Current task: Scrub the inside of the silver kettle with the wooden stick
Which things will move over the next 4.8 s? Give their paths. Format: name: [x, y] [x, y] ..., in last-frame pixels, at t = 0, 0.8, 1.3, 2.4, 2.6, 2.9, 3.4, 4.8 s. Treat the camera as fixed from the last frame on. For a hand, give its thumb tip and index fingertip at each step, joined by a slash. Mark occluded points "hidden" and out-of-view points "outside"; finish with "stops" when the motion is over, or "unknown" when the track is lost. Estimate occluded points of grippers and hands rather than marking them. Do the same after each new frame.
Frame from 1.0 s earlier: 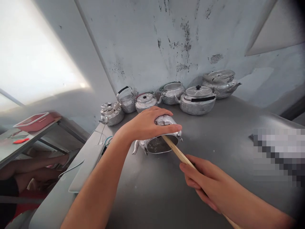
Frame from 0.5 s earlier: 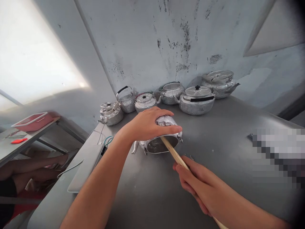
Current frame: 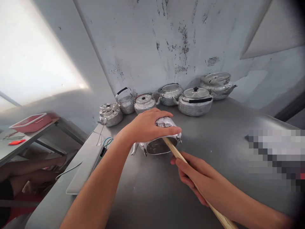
wooden stick: [193, 173] [193, 180] [193, 180] [190, 179] [187, 179] [186, 175] [181, 169] [183, 175]
right hand: [175, 158]/[180, 175] [175, 154]/[172, 169] [175, 155]/[170, 168] [172, 157]/[180, 179] [170, 158]/[177, 180] [170, 158]/[176, 181] [175, 162]/[162, 151] [175, 159]/[162, 152]

